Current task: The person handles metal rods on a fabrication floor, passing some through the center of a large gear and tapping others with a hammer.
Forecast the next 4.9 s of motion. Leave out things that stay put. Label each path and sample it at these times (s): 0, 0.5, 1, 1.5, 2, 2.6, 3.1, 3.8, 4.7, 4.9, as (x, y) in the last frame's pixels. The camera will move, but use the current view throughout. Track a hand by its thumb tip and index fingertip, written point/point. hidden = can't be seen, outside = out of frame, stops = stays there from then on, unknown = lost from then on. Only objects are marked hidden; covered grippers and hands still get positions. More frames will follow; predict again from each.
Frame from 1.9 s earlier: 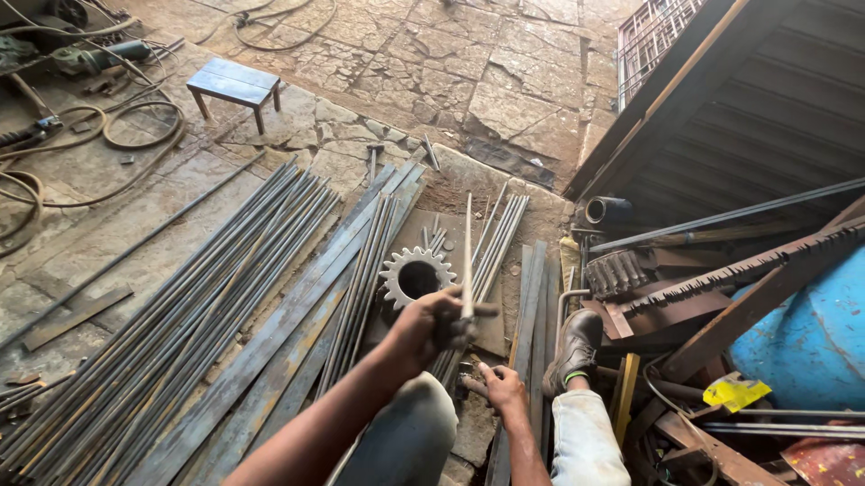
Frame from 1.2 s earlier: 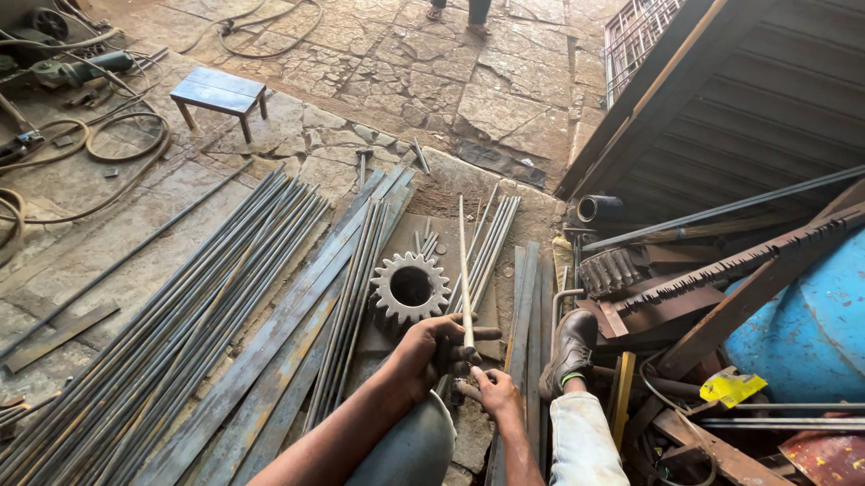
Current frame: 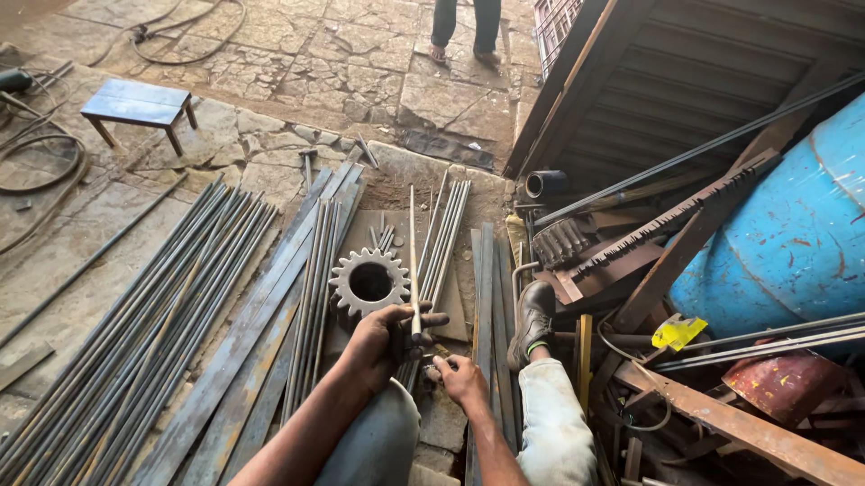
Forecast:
thin round steel rod: (414, 259) (414, 254) (421, 254) (418, 255) (424, 251) (420, 237) (406, 236) (385, 253) (375, 260) (361, 290)
steel hammer: (441, 362) (440, 359) (440, 359) (442, 359) (447, 360) (455, 371) (429, 380) (426, 377) (404, 273) (424, 226)
left hand: (406, 309)/(426, 305) (413, 302)/(416, 281) (428, 326)/(422, 281) (416, 305)/(422, 277) (443, 327)/(433, 274) (433, 274)/(460, 267) (414, 276)/(455, 268) (328, 369)/(322, 375) (306, 400)/(301, 399) (294, 437)/(289, 434)
right hand: (436, 357)/(444, 363) (434, 358)/(441, 366) (435, 357)/(444, 358) (438, 359)/(444, 364) (442, 358)/(449, 361) (442, 371)/(451, 367) (438, 403)/(441, 394) (444, 390)/(439, 390) (417, 310)/(416, 305) (430, 282)/(429, 277)

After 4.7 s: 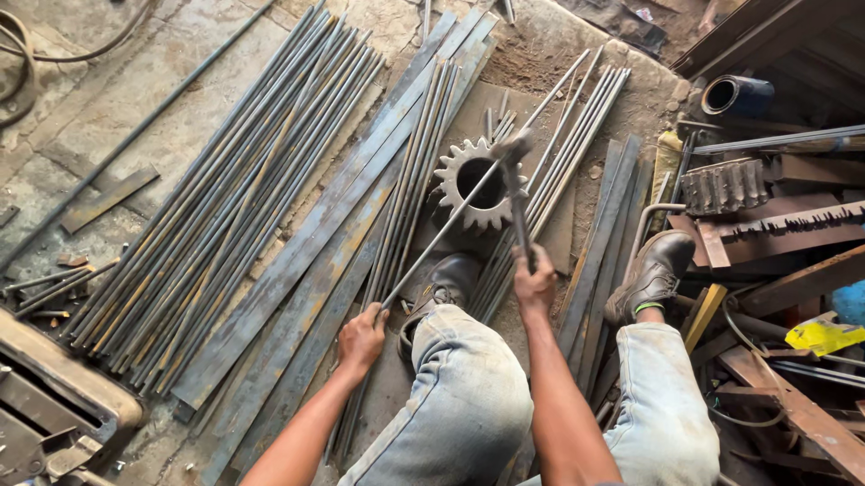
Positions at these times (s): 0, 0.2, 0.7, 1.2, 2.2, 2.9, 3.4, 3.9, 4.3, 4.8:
thin round steel rod: (484, 180) (460, 210) (456, 229) (522, 232) (482, 192) (456, 253) (417, 300) (469, 219) (521, 199) (620, 187)
steel hammer: (518, 205) (567, 158) (509, 255) (514, 268) (532, 258) (531, 227) (519, 237) (516, 261) (514, 262) (517, 252)
left hand: (385, 311)/(380, 308) (369, 343)/(364, 337) (356, 384)/(351, 379) (512, 287)/(517, 306) (421, 288)/(423, 298) (358, 378)/(355, 381) (322, 436)/(319, 450) (396, 348)/(399, 336) (477, 282)/(502, 278) (635, 261)/(672, 284)
right hand: (522, 252)/(521, 244) (556, 231)/(553, 221) (509, 302)/(522, 292) (512, 308)/(525, 300) (536, 306)/(519, 320) (535, 280)/(528, 283) (525, 278)/(522, 282) (524, 302)/(527, 310) (521, 303)/(522, 312) (523, 307)/(515, 311)

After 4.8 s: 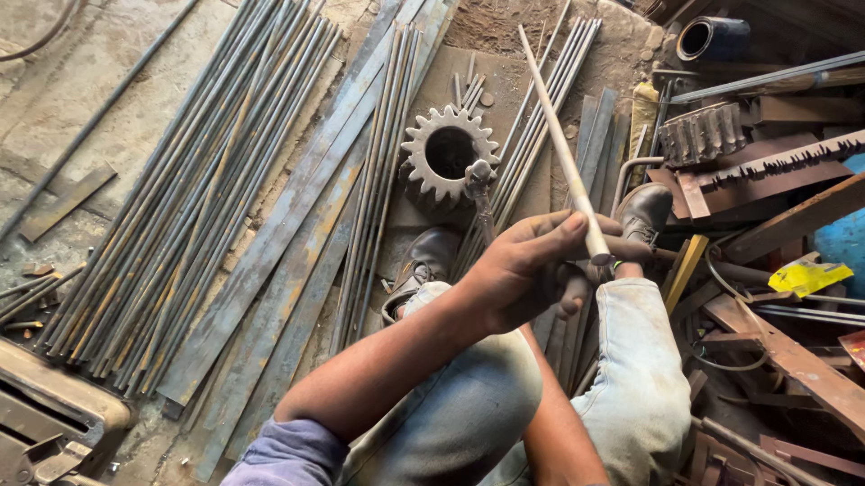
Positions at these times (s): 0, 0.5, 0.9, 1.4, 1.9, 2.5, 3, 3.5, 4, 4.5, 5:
thin round steel rod: (557, 135) (547, 131) (458, 150) (471, 109) (477, 97) (487, 141) (557, 115) (478, 151) (452, 155) (417, 225) (392, 267)
steel hammer: (485, 216) (489, 211) (497, 220) (556, 146) (487, 206) (482, 224) (476, 192) (485, 241) (499, 208) (484, 197) (497, 192)
left hand: (575, 211)/(613, 232) (558, 205)/(584, 238) (383, 291)/(386, 308) (413, 222)/(409, 227) (409, 233)/(404, 237) (460, 236)/(462, 258) (565, 170)/(593, 193) (474, 164)/(486, 177) (380, 268)/(380, 267) (333, 356)/(332, 351) (298, 399)/(296, 394)
right hand: (494, 271)/(487, 275) (492, 269)/(483, 287) (503, 262)/(489, 290) (532, 228)/(513, 231) (496, 254)/(494, 279) (492, 264)/(491, 291) (489, 269)/(486, 277) (490, 266)/(487, 292) (507, 259)/(492, 281) (492, 239)/(493, 258) (499, 238)/(495, 257)

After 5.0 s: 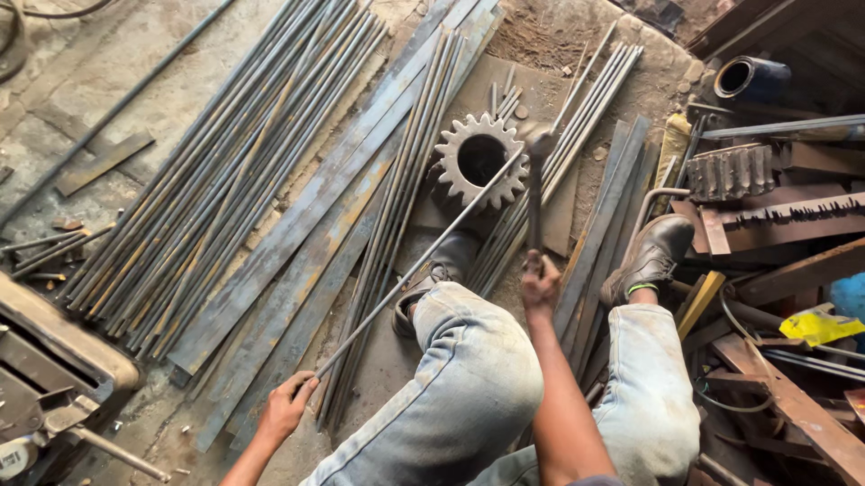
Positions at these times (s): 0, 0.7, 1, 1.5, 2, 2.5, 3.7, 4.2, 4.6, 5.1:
thin round steel rod: (419, 263) (409, 275) (423, 229) (306, 134) (509, 103) (623, 156) (477, 188) (474, 195) (462, 217) (498, 193)
steel hammer: (535, 203) (537, 205) (509, 223) (510, 236) (513, 236) (514, 221) (514, 232) (576, 175) (526, 217) (517, 226)
left hand: (314, 379)/(311, 374) (296, 396)/(295, 392) (319, 358)/(318, 356) (292, 52)/(305, 67) (494, 106)/(499, 113) (617, 204)/(642, 208) (434, 261)/(435, 279) (373, 327)/(366, 326) (361, 348)/(351, 351) (468, 250)/(469, 271)
right hand: (532, 247)/(524, 265) (537, 251)/(526, 276) (517, 261)/(513, 287) (520, 269)/(512, 295) (522, 270)/(513, 298) (519, 269)/(510, 295) (519, 271)/(504, 296) (561, 243)/(540, 253) (526, 262)/(523, 282) (520, 266)/(516, 294)

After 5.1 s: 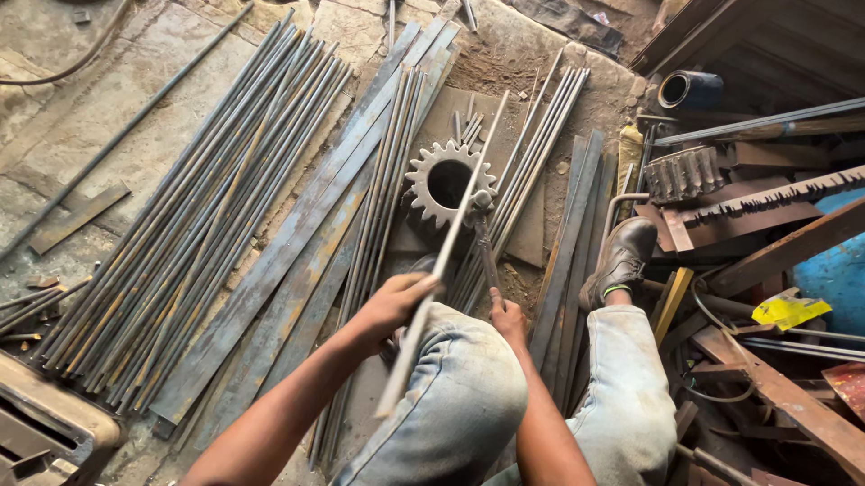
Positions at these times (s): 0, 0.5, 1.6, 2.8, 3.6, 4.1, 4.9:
thin round steel rod: (457, 223) (544, 201) (433, 240) (373, 323) (468, 195) (513, 161) hidden
steel hammer: (488, 250) (485, 236) (533, 200) (548, 162) (524, 307) (537, 274) (540, 269)
left hand: (433, 280)/(437, 300) (547, 221)/(570, 246) (342, 368)/(344, 383) (270, 461)/(264, 462) (385, 303)/(383, 290) (433, 265)/(425, 265) (416, 269)/(414, 278)
right hand: (494, 288)/(494, 316) (484, 290)/(489, 272) (524, 267)/(511, 277) (541, 235)/(522, 251) (508, 322)/(516, 324) (532, 276)/(534, 273) (539, 267)/(541, 271)

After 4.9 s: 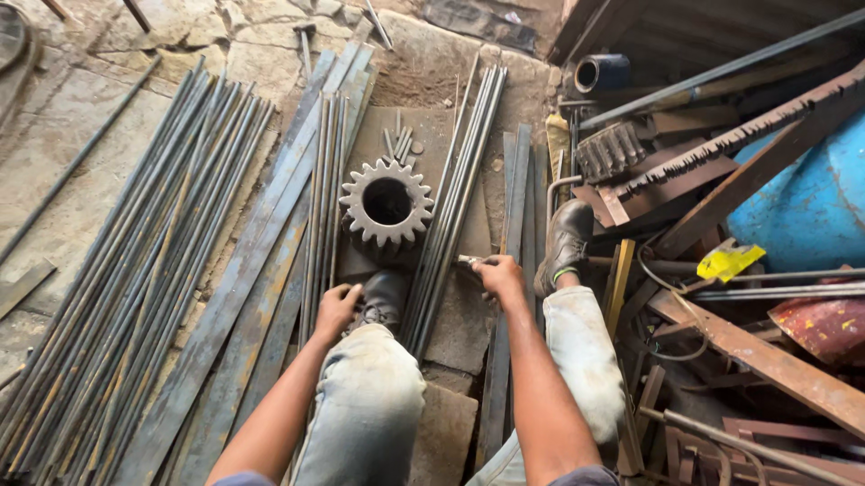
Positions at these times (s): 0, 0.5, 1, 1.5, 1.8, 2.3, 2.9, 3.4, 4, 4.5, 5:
steel hammer: (477, 266) (477, 272) (475, 276) (474, 275) (474, 278) (475, 275) (470, 272) (493, 288) (477, 297) (471, 285) (459, 205)
thin round steel rod: hidden (311, 239) (309, 248) (295, 247) (301, 256) (379, 195) (412, 197) (476, 170) (443, 191) (396, 199) (394, 165)
left hand: (359, 290)/(361, 299) (301, 359)/(286, 356) (308, 381)/(288, 385) (274, 379)/(273, 387) (276, 389)/(282, 406) (343, 310)/(336, 296) (360, 297)/(365, 308) (478, 203)/(495, 223) (413, 250)/(421, 269) (312, 330)/(308, 329) (339, 295)/(337, 302)
right hand: (475, 265)/(479, 267) (476, 264)/(484, 269) (472, 260)/(480, 268) (473, 259)/(481, 266) (472, 260)/(482, 265) (474, 262)/(481, 269) (470, 264)/(480, 271) (481, 272)/(490, 270) (470, 300)/(485, 291) (457, 300)/(457, 312) (443, 272)/(439, 263)

